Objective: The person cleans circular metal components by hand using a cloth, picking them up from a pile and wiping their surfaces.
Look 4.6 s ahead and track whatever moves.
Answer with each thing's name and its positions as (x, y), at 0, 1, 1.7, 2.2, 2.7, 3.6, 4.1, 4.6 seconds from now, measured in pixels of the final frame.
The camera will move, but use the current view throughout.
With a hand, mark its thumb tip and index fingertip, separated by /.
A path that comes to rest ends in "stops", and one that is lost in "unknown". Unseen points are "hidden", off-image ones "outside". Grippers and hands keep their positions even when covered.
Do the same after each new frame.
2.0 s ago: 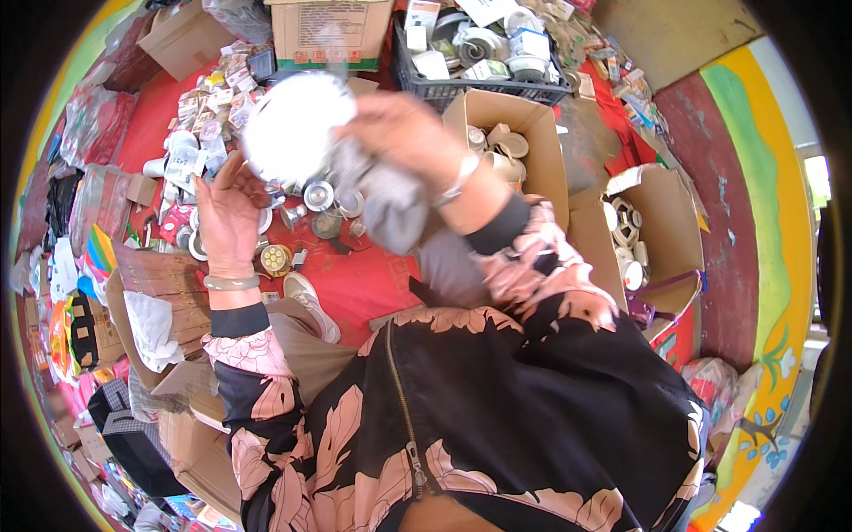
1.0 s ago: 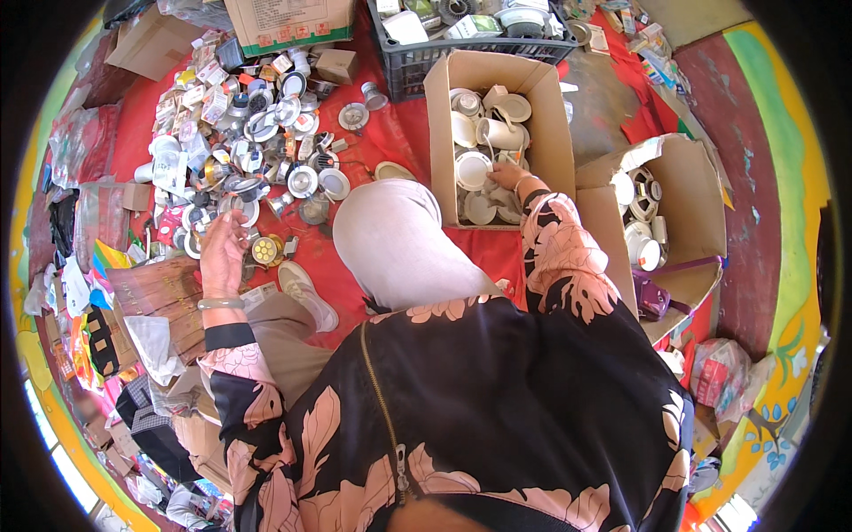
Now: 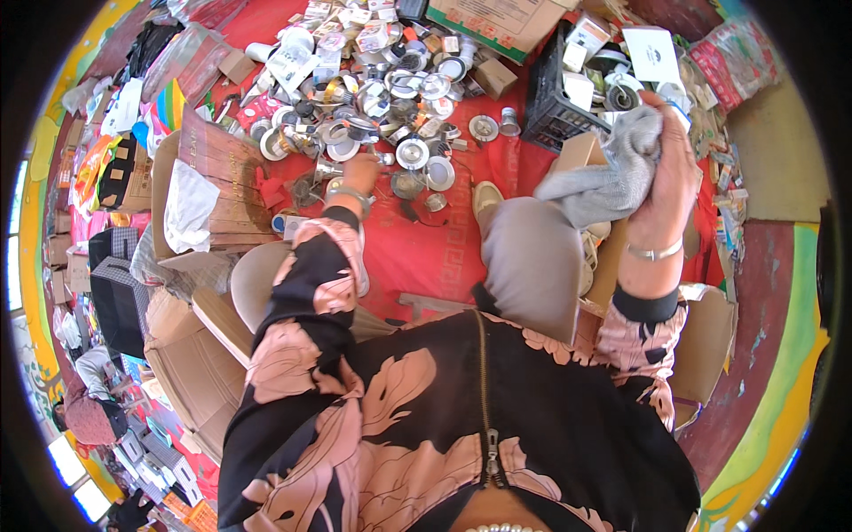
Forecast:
grey cloth: (610, 176) (501, 174) (517, 167) (364, 111) (356, 101) (389, 143) (415, 169) (430, 128)
round metal downlight with blue clips: (413, 154) (422, 157) (397, 90) (362, 103) (350, 118) (366, 109) (403, 103) (376, 102)
left hand: (382, 168)/(379, 165) (423, 167)/(422, 138) (359, 112)/(418, 62) (310, 89)/(365, 66) (305, 102)/(343, 83) (349, 94)/(337, 81) (362, 98)/(368, 80) (368, 107)/(357, 76)
right hand: (673, 114)/(644, 97) (523, 118)/(497, 128) (558, 105)/(532, 100) (386, 106)/(387, 60) (353, 94)/(354, 69) (404, 75)/(381, 83) (446, 70)/(424, 70) (413, 92)/(411, 78)

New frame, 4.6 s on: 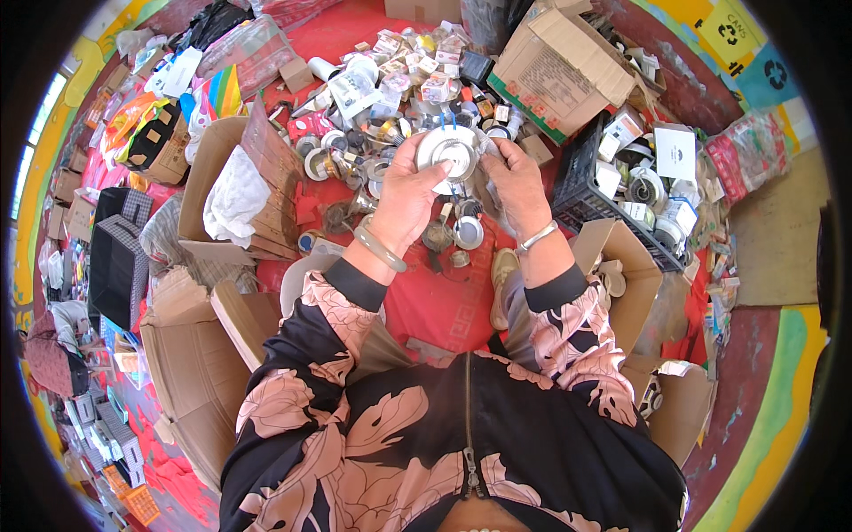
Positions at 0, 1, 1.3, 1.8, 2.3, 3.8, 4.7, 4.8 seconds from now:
grey cloth: (487, 193) (484, 221) (452, 231) (473, 219) (490, 233) (476, 212) (482, 215) (471, 224)
round metal downlight with blue clips: (449, 158) (450, 178) (436, 159) (445, 165) (449, 198) (447, 162) (451, 180) (441, 163)
left hand: (447, 163)/(440, 131) (447, 176)/(451, 147) (432, 161)/(430, 132) (440, 166)/(443, 133) (449, 188)/(455, 159) (456, 173)/(456, 152) (452, 187)/(455, 164) (444, 171)/(444, 149)
right hand: (482, 158)/(480, 144) (476, 163)/(469, 158) (466, 170)/(457, 167) (476, 178)/(472, 184) (480, 189)/(475, 185) (483, 167)/(488, 167) (481, 174)/(479, 172) (476, 173)/(475, 178)

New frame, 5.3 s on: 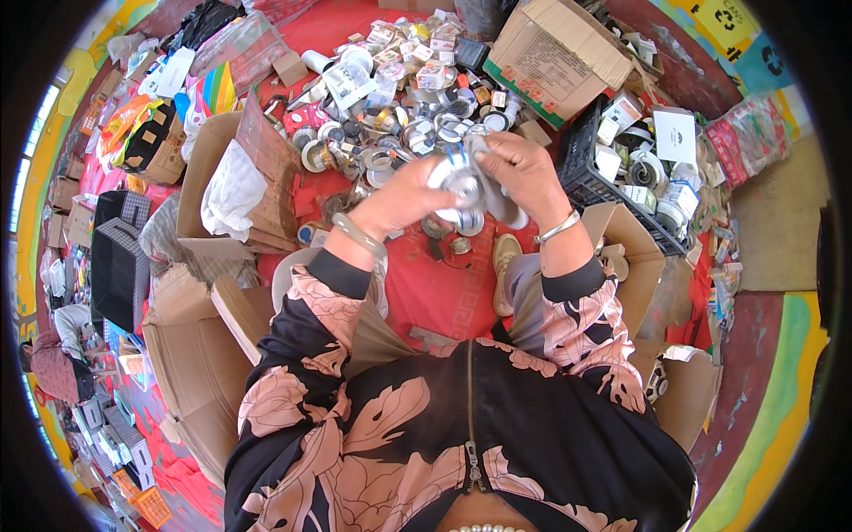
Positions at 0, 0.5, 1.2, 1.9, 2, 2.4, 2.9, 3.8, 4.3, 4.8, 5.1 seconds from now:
grey cloth: (495, 193) (497, 192) (472, 170) (454, 164) (435, 156) (444, 148) (466, 186) (504, 201) (458, 175) (476, 183) (440, 179)
round metal downlight with blue clips: (459, 188) (442, 160) (438, 145) (412, 121) (415, 123) (419, 121) (419, 122) (426, 129) (424, 129) (408, 122) (426, 124)
left hand: (462, 199)/(471, 175) (441, 166)/(446, 145) (425, 136)/(437, 129) (396, 118)/(411, 111) (401, 121)/(412, 112) (410, 122)/(421, 111) (407, 123)/(415, 111) (417, 127)/(424, 116) (413, 124)/(423, 116) (396, 119)/(408, 108) (420, 123)/(426, 111)
right hand: (479, 157)/(480, 149) (491, 156)/(492, 149) (471, 147)/(466, 132) (467, 154)/(464, 140) (441, 164)/(438, 147) (453, 159)/(450, 141) (476, 147)/(474, 132) (509, 141)/(500, 137) (464, 157)/(457, 141) (488, 142)/(482, 132) (448, 157)/(451, 152)

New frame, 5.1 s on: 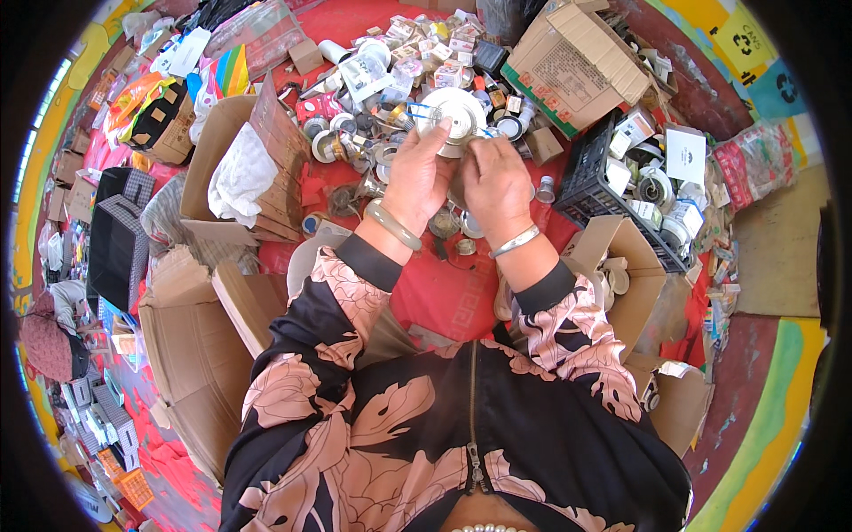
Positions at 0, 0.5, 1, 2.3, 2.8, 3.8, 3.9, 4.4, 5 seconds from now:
grey cloth: (459, 180) (516, 181) (498, 186) (524, 188) (472, 194) (486, 215) (490, 211) (526, 174) (478, 172)
round metal downlight with blue clips: (450, 122) (468, 149) (473, 169) (461, 161) (456, 152) (460, 159) (463, 157) (451, 140) (459, 157)
left hand: (445, 121)/(450, 110) (474, 162)/(471, 140) (483, 182)/(477, 163) (462, 160)/(463, 141) (465, 169)/(465, 148) (468, 172)/(464, 156) (467, 169)/(464, 153) (420, 116)/(444, 111) (440, 120)/(476, 123)
right hand: (469, 157)/(472, 153) (526, 143)/(526, 130) (502, 161)/(499, 153) (538, 140)/(539, 128) (483, 158)/(483, 153) (492, 157)/(486, 150) (500, 153)/(492, 148) (553, 136)/(551, 119) (478, 143)/(474, 131)

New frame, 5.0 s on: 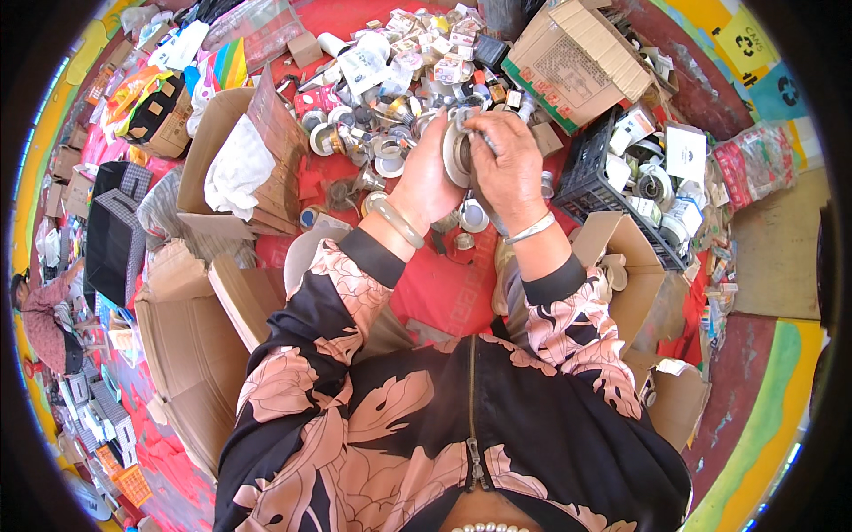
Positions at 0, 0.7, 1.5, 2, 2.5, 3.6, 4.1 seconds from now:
grey cloth: (477, 166) (476, 202) (347, 266) (325, 238) stops
round metal downlight with blue clips: (458, 150) (421, 122) (154, 115) (310, 143) (264, 149) (455, 141) (452, 131)
white wipe: (238, 169) (238, 169) (238, 169) (238, 169) (242, 159) (462, 98) (562, 136)
left hand: (440, 113)/(476, 116) (384, 100)/(422, 85) (117, 134)/(149, 72) (261, 141)/(292, 96) (220, 158)/(247, 107) (433, 117)/(468, 108) (416, 102)/(465, 89)
right hand: (478, 137)/(474, 124) (476, 162)/(470, 153) (359, 222)/(357, 193) (355, 164)/(356, 150) (334, 113)/(334, 112) (479, 106)/(473, 88) (584, 108)/(565, 101)

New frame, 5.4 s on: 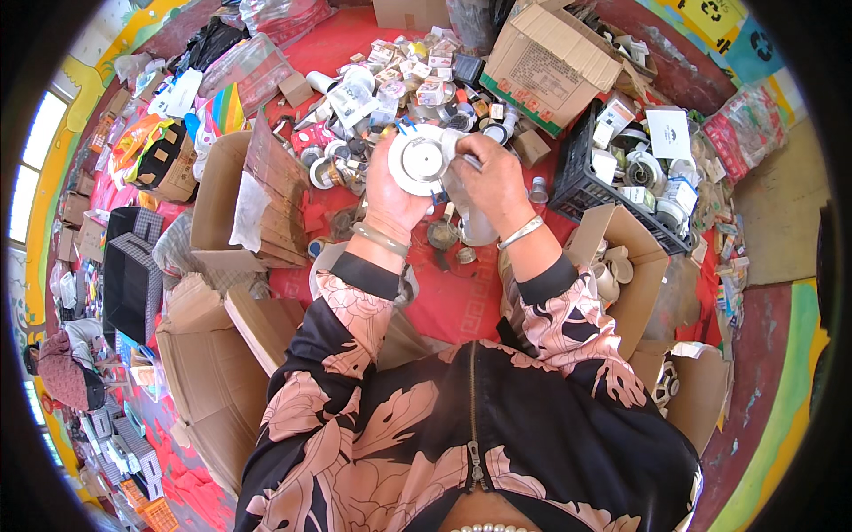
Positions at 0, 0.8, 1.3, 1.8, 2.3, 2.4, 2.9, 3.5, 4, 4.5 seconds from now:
round metal downlight with blue clips: (422, 160) (420, 159) (404, 150) (396, 152) (392, 149) (387, 149) (391, 155) (393, 154) (419, 156) (446, 164)
white wipe: (469, 199) (480, 198) (419, 193) (401, 159) (442, 207) (468, 186) (405, 141) (400, 146) (408, 162) (425, 153)
left hand: (393, 131)/(432, 122) (392, 129)/(436, 122) (369, 134)/(404, 116) (366, 134)/(392, 118) (354, 136)/(387, 116) (351, 136)/(382, 115) (358, 142)/(392, 117) (356, 138)/(393, 118) (382, 136)/(420, 118) (436, 146)/(462, 149)
right hand: (460, 164)/(458, 149) (478, 156)/(483, 151) (448, 172)/(441, 158) (425, 185)/(417, 177) (469, 167)/(461, 155) (509, 144)/(501, 131) (421, 183)/(410, 154) (429, 189)/(413, 154) (461, 142)/(458, 116) (462, 143)/(452, 130)

